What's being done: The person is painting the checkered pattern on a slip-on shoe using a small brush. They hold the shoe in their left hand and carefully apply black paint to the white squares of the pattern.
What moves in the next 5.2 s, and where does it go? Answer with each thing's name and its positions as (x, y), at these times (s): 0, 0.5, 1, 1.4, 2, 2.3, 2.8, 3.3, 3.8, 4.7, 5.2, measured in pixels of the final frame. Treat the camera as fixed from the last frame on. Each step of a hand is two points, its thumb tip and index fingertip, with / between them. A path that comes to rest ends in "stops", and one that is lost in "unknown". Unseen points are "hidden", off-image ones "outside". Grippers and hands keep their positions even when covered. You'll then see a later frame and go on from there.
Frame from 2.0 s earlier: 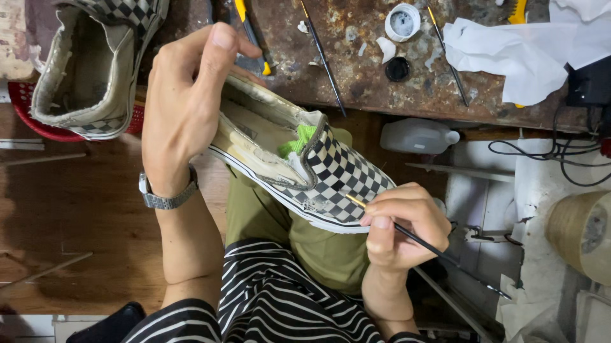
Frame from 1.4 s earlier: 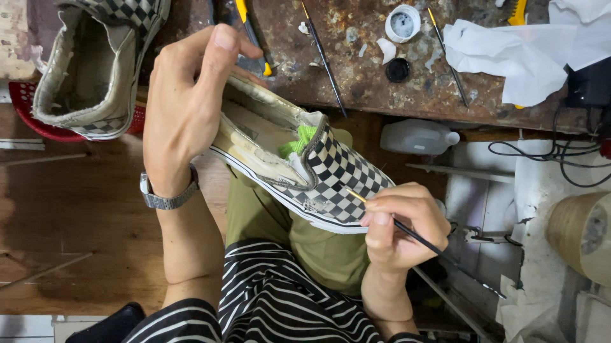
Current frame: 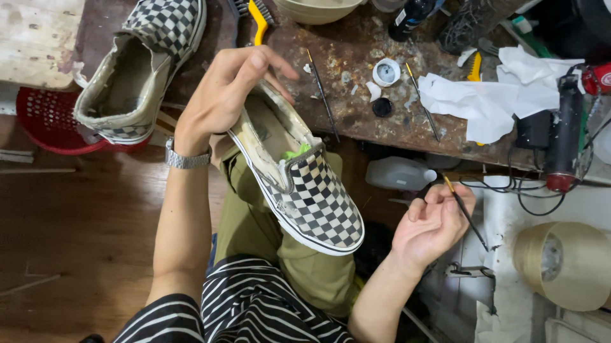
thin black paintbrush with gold ferrule: (464, 211) (472, 207) (469, 137) (462, 111) (444, 108) (440, 108) (479, 178) (407, 239) (390, 240) stops
left hand: (266, 53)/(293, 81) (258, 51)/(291, 86) (247, 53)/(276, 94) (247, 55)/(277, 93) (237, 64)/(271, 94) (236, 63)/(272, 94) (244, 63)/(271, 95) stops
right hand: (449, 202)/(457, 191) (454, 197)/(453, 192) (440, 128)/(469, 129) (438, 105)/(460, 110) (410, 104)/(434, 105) (406, 105)/(431, 104) (455, 159)/(463, 159) (376, 221)/(372, 216) (360, 219)/(359, 216) (352, 219)/(353, 214) (353, 217)/(352, 214)

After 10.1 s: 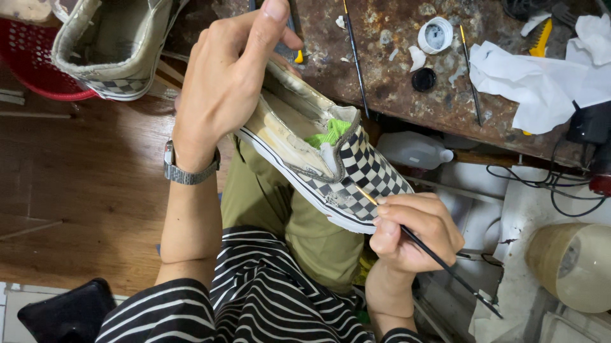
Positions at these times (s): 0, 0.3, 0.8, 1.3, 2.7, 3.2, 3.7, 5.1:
thin black paintbrush with gold ferrule: (427, 249) (431, 249) (493, 99) (490, 96) (452, 245) (448, 248) stops
right hand: (389, 216)/(385, 209) (393, 220)/(390, 212) (470, 85)/(453, 84) (468, 82)/(453, 83) (406, 210)/(395, 203) (401, 212)/(391, 206) (398, 214)/(388, 207) (396, 213)/(385, 207)

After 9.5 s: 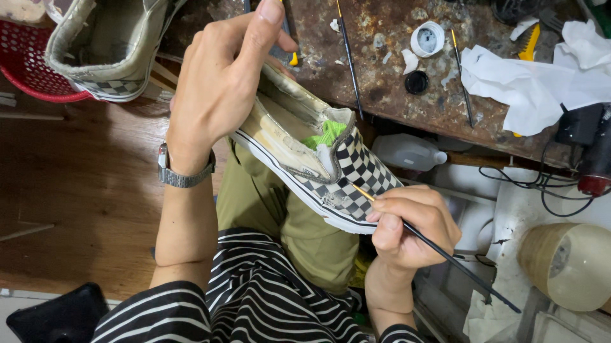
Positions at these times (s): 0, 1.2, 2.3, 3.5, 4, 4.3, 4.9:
checkered slip-on shoe: (318, 154) (339, 171) (321, 164) (316, 166) (302, 167) (318, 162) (321, 160)
thin black paintbrush with gold ferrule: (433, 246) (489, 230) (498, 130) (489, 100) (441, 223) (415, 213) (405, 203)
left hand: (274, 7)/(296, 61) (221, 103)/(263, 93) (341, 259)/(272, 196) (350, 253)/(283, 202) (342, 255)/(270, 218) (317, 279)/(279, 202) (200, 151)/(252, 79)
right hand: (391, 208)/(380, 201) (477, 206)/(472, 194) (483, 117)/(488, 100) (462, 84)/(448, 85) (437, 212)/(422, 205) (403, 203)/(392, 196) (396, 198)/(386, 189)

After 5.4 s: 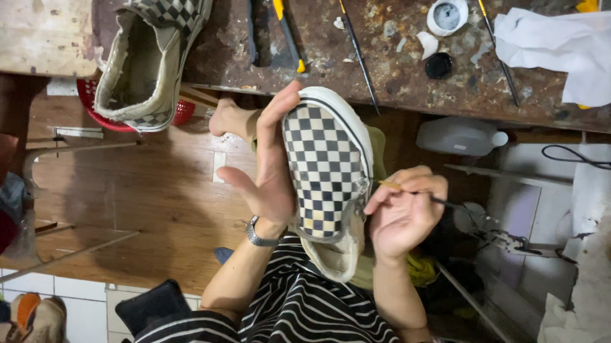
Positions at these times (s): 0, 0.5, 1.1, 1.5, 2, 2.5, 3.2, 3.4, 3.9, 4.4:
checkered slip-on shoe: (327, 181) (318, 191) (316, 195) (317, 195) (319, 190) stops
thin black paintbrush with gold ferrule: (430, 198) (463, 265) (436, 263) (440, 252) (428, 250) (422, 254) stops
left hand: (226, 177)/(293, 97) (232, 195)/(279, 118) (240, 141)/(304, 114) (237, 153)/(325, 147) (248, 151)/(328, 146) (250, 146)/(331, 144) stops
right hand: (422, 192)/(406, 188) (455, 260)/(449, 238) (406, 243)/(407, 230) (412, 235)/(408, 218) (390, 223)/(384, 221) (382, 226)/(376, 219) stops

